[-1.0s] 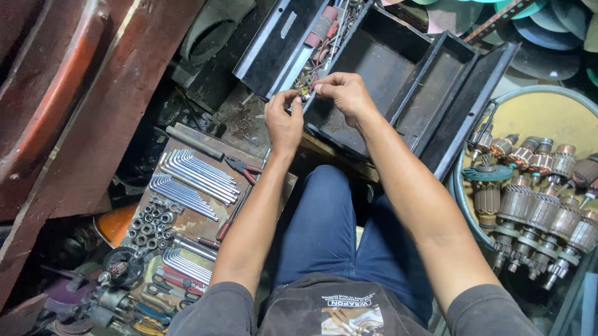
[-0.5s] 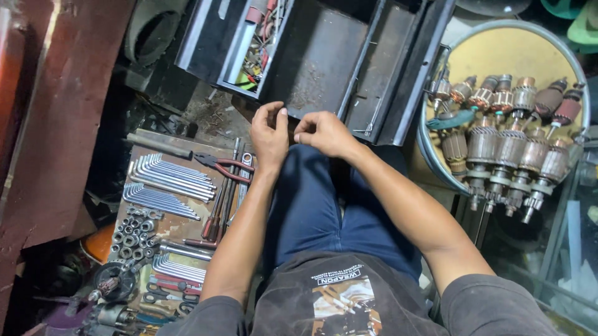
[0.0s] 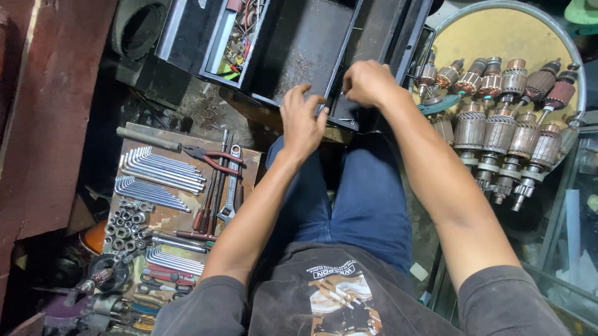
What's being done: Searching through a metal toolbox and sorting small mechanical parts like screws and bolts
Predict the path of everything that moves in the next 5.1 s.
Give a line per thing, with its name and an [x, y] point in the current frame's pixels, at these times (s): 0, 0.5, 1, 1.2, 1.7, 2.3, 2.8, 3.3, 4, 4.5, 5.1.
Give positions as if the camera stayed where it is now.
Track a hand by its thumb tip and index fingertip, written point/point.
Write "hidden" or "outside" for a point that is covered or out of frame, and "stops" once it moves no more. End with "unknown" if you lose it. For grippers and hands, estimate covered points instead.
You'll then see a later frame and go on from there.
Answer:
thin silver hex key: [344, 119] [339, 113] [335, 109] [344, 106] stops
small metal screw: hidden hidden hidden hidden hidden hidden hidden [349, 79] [239, 54] hidden hidden
left hand: [325, 111]/[323, 104] [334, 115]/[330, 106] [334, 116]/[330, 106] [334, 117]/[330, 108] [336, 115]/[332, 107] [339, 112]/[333, 104] [347, 102]/[343, 100] [343, 92]/[339, 87] [232, 69]/[219, 59] [322, 112]/[323, 102] [335, 108]/[332, 105]
right hand: [352, 96]/[347, 93] [347, 91]/[347, 98] [347, 102]/[349, 103] [348, 94]/[351, 84] [360, 89]/[359, 80] [351, 93]/[354, 98] [354, 101]/[356, 95] [357, 75]/[359, 73] [246, 58]/[241, 50] [354, 98]/[354, 90] [354, 82]/[354, 87]

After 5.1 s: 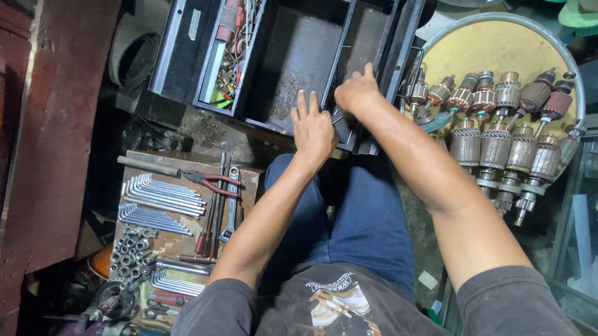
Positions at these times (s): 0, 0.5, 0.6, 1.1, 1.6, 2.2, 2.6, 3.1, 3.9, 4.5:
dark L-shaped hex key: hidden hidden hidden hidden hidden hidden [341, 104] [332, 91] [301, 100] [303, 103]
left hand: [329, 123]/[325, 120] [334, 127]/[325, 117] [332, 123]/[327, 111] [304, 107]/[303, 105] [233, 99]/[214, 85] [322, 130]/[318, 119] [325, 132]/[321, 120] [330, 115]/[321, 99] [301, 118]/[304, 115] [299, 122]/[305, 121]
right hand: [347, 94]/[348, 98] [346, 96]/[348, 98] [350, 96]/[353, 97] [322, 98]/[320, 92] [335, 84]/[327, 77] [343, 93]/[347, 98] [352, 82]/[355, 87] [344, 91]/[348, 89] [334, 97]/[336, 104] [341, 96]/[344, 100]

